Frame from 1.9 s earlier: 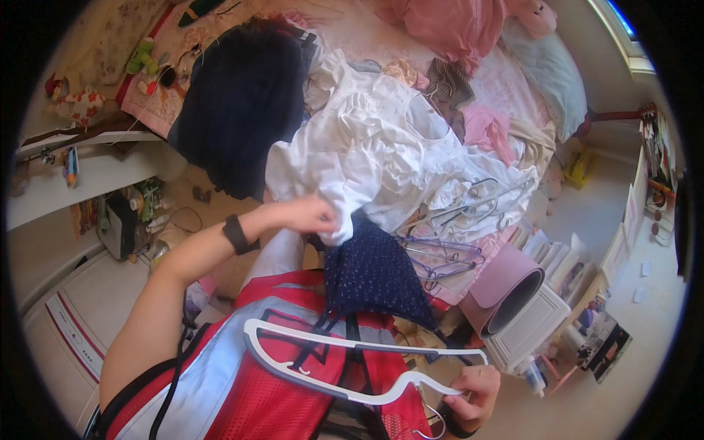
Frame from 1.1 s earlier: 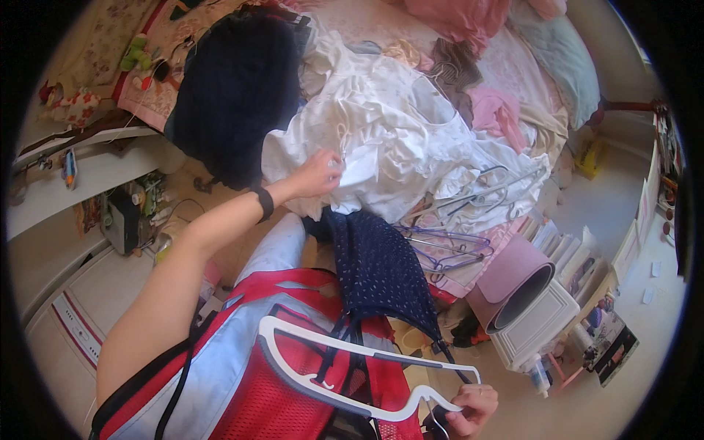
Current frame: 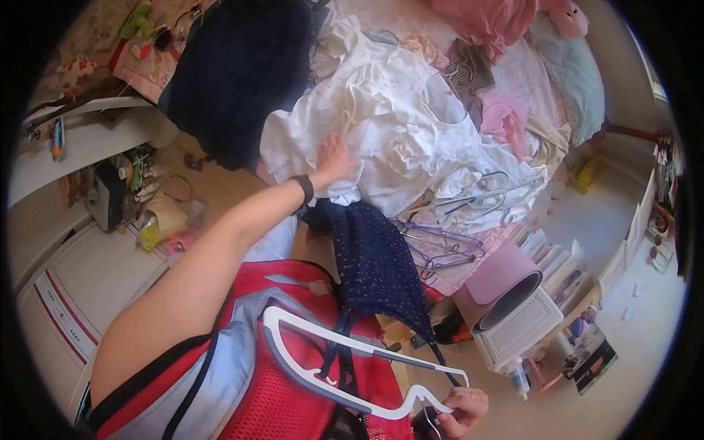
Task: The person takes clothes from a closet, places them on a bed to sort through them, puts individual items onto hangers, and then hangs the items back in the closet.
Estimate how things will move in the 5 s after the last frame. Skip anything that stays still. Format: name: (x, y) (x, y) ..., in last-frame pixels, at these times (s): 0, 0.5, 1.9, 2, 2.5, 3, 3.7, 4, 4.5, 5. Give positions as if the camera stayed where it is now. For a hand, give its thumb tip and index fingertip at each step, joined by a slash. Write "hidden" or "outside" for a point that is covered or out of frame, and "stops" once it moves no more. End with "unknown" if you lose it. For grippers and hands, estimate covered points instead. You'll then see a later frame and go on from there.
white plastic hanger with grey grips: (365, 368) (367, 354) (403, 351) (401, 349) (407, 341) (445, 323) (442, 342) (439, 356) (458, 375) outside
navy dotted strappy dress: (374, 264) (379, 263) (409, 309) (408, 309) (408, 318) (386, 342) (389, 402) (380, 401) (362, 401) outside
white tie-front cardigan: (365, 143) (360, 170) (338, 152) (343, 148) (363, 111) (610, 331) hidden hidden outside outside
left hand: (354, 157)/(350, 147) (385, 208)/(388, 207) (264, 147)/(254, 155) (266, 124)/(258, 126) (305, 33)/(331, 18) unknown
right hand: (437, 420)/(445, 418) (445, 407)/(453, 406) (462, 398)/(468, 394) (457, 396)/(462, 393) (461, 392)/(465, 391) (482, 386)/(476, 387) (455, 389)/(448, 385) (461, 385)/(453, 382) (473, 411)/(462, 399) outside

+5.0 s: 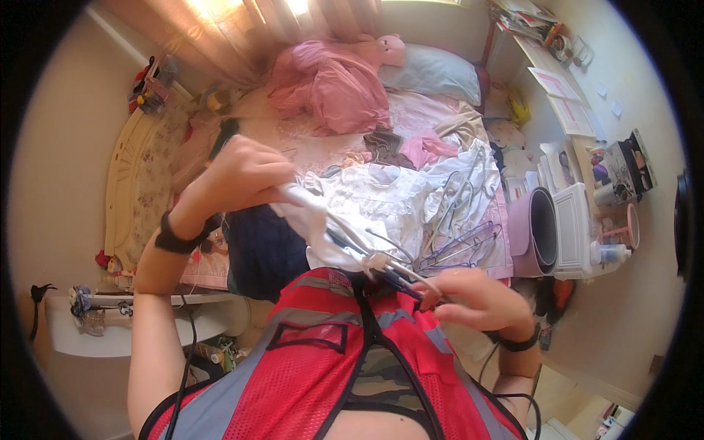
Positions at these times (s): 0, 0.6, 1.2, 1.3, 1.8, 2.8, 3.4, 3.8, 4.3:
white plastic hanger with grey grips: (368, 255) (366, 246) (340, 258) (332, 268) (315, 213) (300, 181) (289, 171) (291, 183) (324, 182)
navy dotted strappy dress: (387, 280) (390, 283) (369, 276) (366, 283) (375, 272) (365, 271) (342, 265) (347, 266) (354, 273)
white tie-front cardigan: (319, 225) (280, 255) (283, 259) (289, 262) (302, 238) (311, 235) (280, 230) (296, 228) (310, 230)
left hand: (292, 205)/(269, 179) (199, 222)/(178, 218) (181, 243)/(169, 238) (190, 245)/(178, 239) (193, 211)/(186, 214) (176, 206)/(173, 217) (175, 206)/(174, 218) (178, 215)/(173, 227) (221, 198)/(221, 210)
right hand: (438, 293)/(428, 281) (377, 243)/(378, 231) (406, 208)/(406, 220) (431, 186)/(433, 193) (561, 235)/(594, 200) (523, 131)/(525, 126) (488, 179)/(499, 172) (505, 128)/(507, 134) (480, 140)/(474, 126)

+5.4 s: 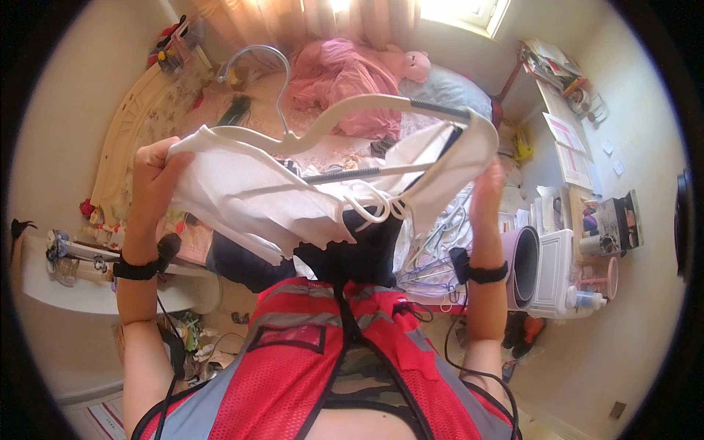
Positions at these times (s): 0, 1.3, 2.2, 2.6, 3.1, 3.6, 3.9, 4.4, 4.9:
white plastic hanger with grey grips: (324, 132) (301, 148) (357, 200) (446, 130) (445, 127) (369, 177) (369, 174) (363, 116) (386, 124)
navy dotted strappy dress: (352, 255) (329, 259) (304, 274) (345, 256) (366, 251) (315, 263) (317, 264) (310, 260) (313, 266)
white tie-front cardigan: (286, 203) (307, 194) (289, 225) (316, 170) (336, 167) (309, 213) (305, 210) (306, 183) (317, 180)
left hand: (188, 152)/(188, 165) (184, 178)/(181, 189) (225, 185)/(229, 170) (237, 178)/(241, 164) (185, 127)/(187, 91) (272, 150)/(242, 146) (272, 140)/(233, 136) (263, 85)/(218, 99) (217, 128)/(218, 113)
right hand: (486, 153)/(473, 143) (444, 230)/(451, 220) (475, 193)/(494, 201) (575, 192)/(573, 194) (579, 197)/(576, 199) (515, 188)/(521, 201) (520, 179)/(513, 187) (482, 136)/(495, 80) (547, 135)/(555, 143)

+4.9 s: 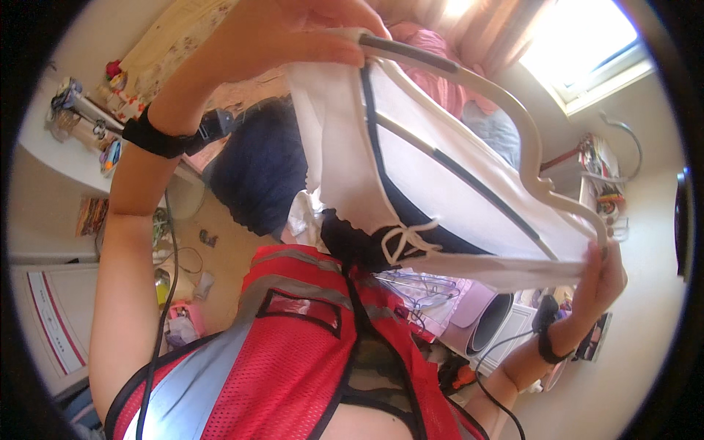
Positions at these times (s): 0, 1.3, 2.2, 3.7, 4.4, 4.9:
white plastic hanger with grey grips: (506, 159) (61, 273) (64, 278) hidden hidden hidden
navy dotted strappy dress: (363, 244) (72, 290) (95, 233) (175, 235) (162, 208) (149, 225)
white tie-front cardigan: (412, 165) (76, 279) (78, 259) (118, 287) (96, 272) (75, 278)
small purple perfume bottle: hidden hidden hidden (233, 133) (187, 142) (149, 148)
left hand: (362, 53)/(368, 39) (41, 276)/(39, 266) (40, 257)/(39, 271) (22, 238)/(28, 252) unknown
right hand: (592, 240)/(593, 249) (84, 292)/(77, 280) (76, 298)/(80, 273) (226, 135)/(236, 134) (187, 139)/(182, 145) (160, 137)/(140, 153)

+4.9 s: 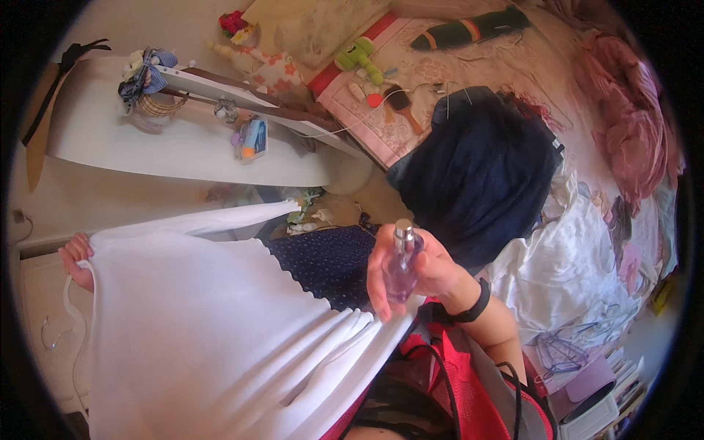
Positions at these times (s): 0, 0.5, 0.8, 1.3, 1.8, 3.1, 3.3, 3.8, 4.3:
white plastic hanger with grey grips: (75, 352) (53, 323) (36, 313) hidden (31, 308) (36, 320) (47, 322) (69, 323) (56, 277)
navy dotted strappy dress: (327, 264) (316, 256) (320, 248) (321, 252) (373, 239) (369, 227) (341, 246) (340, 253) (341, 229)
white tie-front cardigan: (209, 335) (186, 314) (175, 308) (169, 309) (195, 307) (196, 315) (197, 313) (230, 328) (238, 299)
small purple perfume bottle: (400, 266) (380, 322) (396, 297) (362, 264) hidden (373, 285) (419, 208) (428, 130) (425, 98)
left hand: (61, 250)/(77, 265) (41, 212)/(59, 227) (32, 192)/(47, 210) (20, 192)/(35, 209) (23, 186)/(41, 204) (26, 200)/(44, 219) (37, 217)/(54, 234) (62, 266)/(78, 284) (74, 201)/(86, 211)
right hand: (432, 253)/(369, 261) (378, 328)/(360, 309) (375, 279)/(387, 294) (334, 244)/(347, 267) (287, 288)/(287, 301) (345, 255)/(364, 275) (402, 205)/(413, 215) (420, 139)/(440, 137) (457, 206)/(391, 181)

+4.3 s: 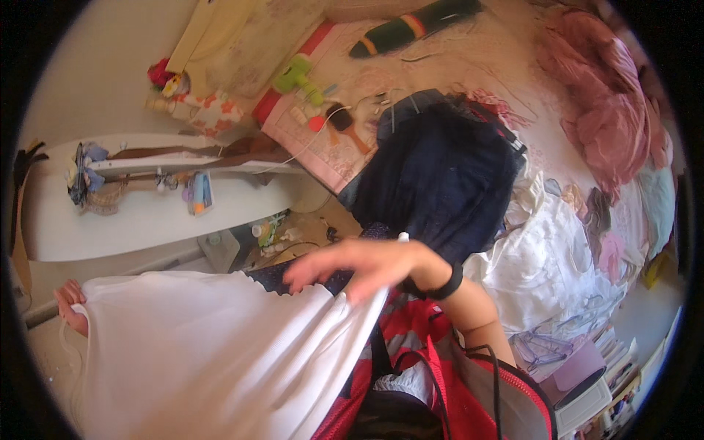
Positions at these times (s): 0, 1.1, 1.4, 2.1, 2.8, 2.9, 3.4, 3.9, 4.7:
white plastic hanger with grey grips: (75, 368) (480, 131) (478, 145) (214, 421) (241, 396) (258, 387) (425, 213) (463, 122) (459, 120)
navy dotted strappy dress: (292, 275) (472, 206) (486, 214) outside (255, 385) (272, 376) (411, 253) (426, 203) (417, 214)
white tie-front cardigan: (215, 352) (499, 151) (500, 146) (244, 434) (262, 402) (278, 395) (402, 213) (446, 163) (436, 170)
left hand: (66, 304)/(78, 310) (449, 57)/(418, 52) (415, 64)/(380, 64) (245, 229)/(224, 183) (297, 273)/(300, 263) (301, 271)/(304, 260) (346, 236)/(345, 229) (381, 229)/(381, 211) (372, 248)/(374, 243)
right hand: (350, 308)/(295, 277) (557, 217)/(595, 196) (537, 210)/(555, 222) outside outside outside (503, 269)/(516, 282) (504, 144)/(513, 156) (492, 149)/(498, 138)

